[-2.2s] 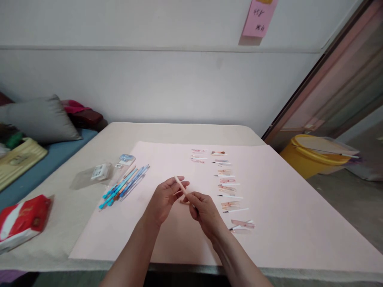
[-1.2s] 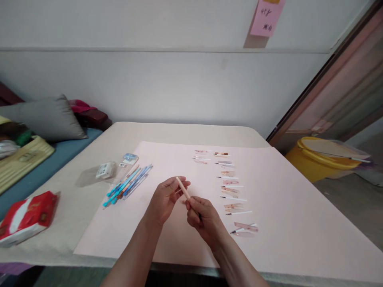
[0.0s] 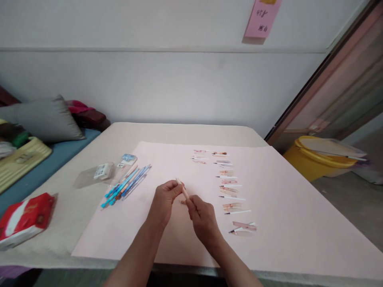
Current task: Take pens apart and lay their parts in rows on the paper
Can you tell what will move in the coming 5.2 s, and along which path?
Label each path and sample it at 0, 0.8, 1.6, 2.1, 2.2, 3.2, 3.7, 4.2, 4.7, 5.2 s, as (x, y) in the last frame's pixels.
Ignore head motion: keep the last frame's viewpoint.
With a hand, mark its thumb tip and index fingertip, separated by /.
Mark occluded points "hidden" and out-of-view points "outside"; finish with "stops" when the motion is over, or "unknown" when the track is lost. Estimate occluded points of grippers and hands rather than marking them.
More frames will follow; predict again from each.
peach pen: (184, 191) (179, 191) (177, 186) (181, 186) (181, 185) (185, 185) (184, 184) (184, 186) (171, 182) (187, 193)
peach pen barrel with brown end: (184, 203) (184, 203) (184, 203) (184, 203) (184, 203) (184, 203) (184, 203) (184, 203) (187, 202) (195, 189)
left hand: (184, 185)/(184, 188) (181, 184)/(184, 182) (176, 180)/(179, 183) (178, 181)/(181, 182) (178, 181)/(181, 181) (182, 183)/(184, 185) (180, 181)/(182, 183) (180, 181)/(182, 185) (170, 179)/(169, 180) (189, 190)/(188, 194)
right hand: (188, 199)/(188, 209) (187, 199)/(187, 203) (193, 194)/(191, 197) (195, 194)/(192, 196) (195, 194)/(192, 195) (196, 194)/(193, 193) (197, 194)/(194, 192) (196, 195)/(193, 193) (191, 201)/(191, 203) (198, 193)/(197, 195)

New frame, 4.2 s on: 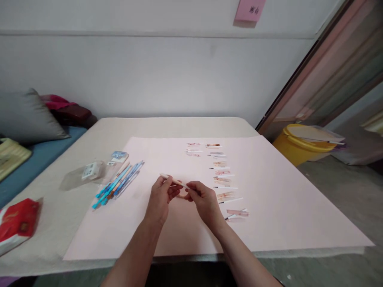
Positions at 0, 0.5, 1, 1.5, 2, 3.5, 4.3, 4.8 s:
peach pen: (174, 181) (163, 178) (179, 190) (181, 187) (188, 163) (191, 164) stops
peach pen barrel with brown end: (183, 197) (181, 196) (188, 183) (184, 185) (191, 160) stops
pale lavender pen: hidden hidden hidden hidden hidden (127, 182) (131, 183) (148, 183)
left hand: (172, 176)/(175, 179) (162, 174)/(161, 176) (182, 183)/(182, 187) (186, 186)/(185, 186) (177, 182)/(176, 179) (175, 181)/(169, 191) (168, 179)/(165, 190) (158, 174)/(159, 183)
right hand: (189, 189)/(186, 186) (185, 194)/(185, 196) (191, 186)/(190, 188) (184, 186)/(183, 188) (195, 164)/(191, 165) (144, 190)/(141, 191) (119, 197)/(126, 192) (164, 185)/(162, 184)

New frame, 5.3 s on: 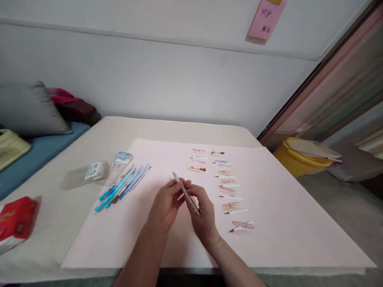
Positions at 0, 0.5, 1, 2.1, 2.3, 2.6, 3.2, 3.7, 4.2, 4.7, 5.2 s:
right hand: (189, 196)/(187, 192) (196, 193)/(188, 205) (196, 198)/(194, 211) stops

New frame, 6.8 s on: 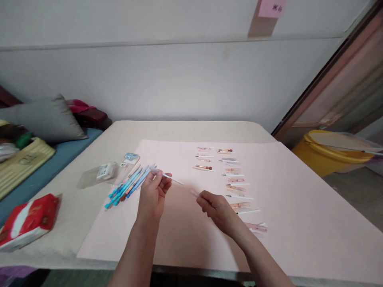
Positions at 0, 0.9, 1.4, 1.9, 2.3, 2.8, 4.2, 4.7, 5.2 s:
pale lavender pen: (160, 174) (179, 180) (177, 178) (179, 178) (171, 176) (171, 176) (187, 188) (191, 184) (199, 173)
white pen refill: (176, 181) (192, 188) (192, 187) (194, 187) (195, 187) (201, 182) (190, 190) (192, 185) (196, 175)
left hand: (164, 171)/(162, 172) (182, 179)/(184, 180) (180, 179)/(182, 177) (181, 179)/(182, 176) (173, 176)/(173, 175) (173, 176)/(172, 175) (192, 186)/(192, 187) (190, 183)/(189, 184) (175, 179)/(174, 177)
right hand: (199, 198)/(202, 208) (198, 193)/(195, 194) (201, 192)/(199, 194) (201, 192)/(200, 194) (205, 191)/(203, 192) (212, 187)/(210, 188) (200, 196)/(197, 194) (201, 189)/(200, 187) (207, 177)/(204, 177)

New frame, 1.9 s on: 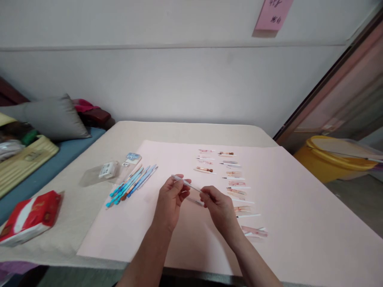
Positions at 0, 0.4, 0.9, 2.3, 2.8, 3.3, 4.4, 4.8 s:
pale lavender pen: (180, 179) (173, 177) (172, 177) (186, 191) (192, 187) (202, 177) stops
pale lavender pen barrel: (195, 202) (195, 202) (195, 202) (195, 202) (195, 202) (195, 202) (194, 185) (200, 173)
white pen refill: (195, 188) (197, 188) (201, 184) (188, 193) (194, 189) (199, 179) stops
left hand: (182, 180)/(183, 177) (175, 177)/(175, 176) (175, 177)/(174, 176) (193, 187)/(193, 189) (191, 184)/(190, 186) (176, 180)/(175, 178) (170, 180)/(170, 176) (171, 180)/(170, 176)
right hand: (202, 194)/(201, 195) (206, 193)/(204, 194) (213, 189)/(211, 191) (201, 198)/(197, 196) (202, 191)/(200, 189) (207, 179)/(205, 179) (202, 188)/(202, 188) (207, 175)/(206, 177)

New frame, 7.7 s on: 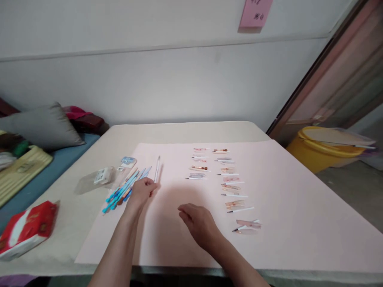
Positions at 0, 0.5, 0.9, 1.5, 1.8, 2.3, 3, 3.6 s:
pale lavender pen: (157, 171) (199, 187) (181, 194) (177, 194) (180, 189) stops
left hand: (157, 184)/(154, 187) (188, 192)/(189, 193) (174, 181)/(177, 181) (174, 181)/(175, 185) (176, 182)/(178, 178) (177, 182)/(176, 181) (175, 182)/(176, 178) (176, 182)/(176, 176)
right hand: (183, 211)/(179, 210) (195, 193)/(193, 200) (188, 198)/(185, 207) (185, 203)/(184, 208) (189, 196)/(187, 205) (188, 198)/(187, 207) (191, 196)/(189, 205) (192, 195)/(190, 203)

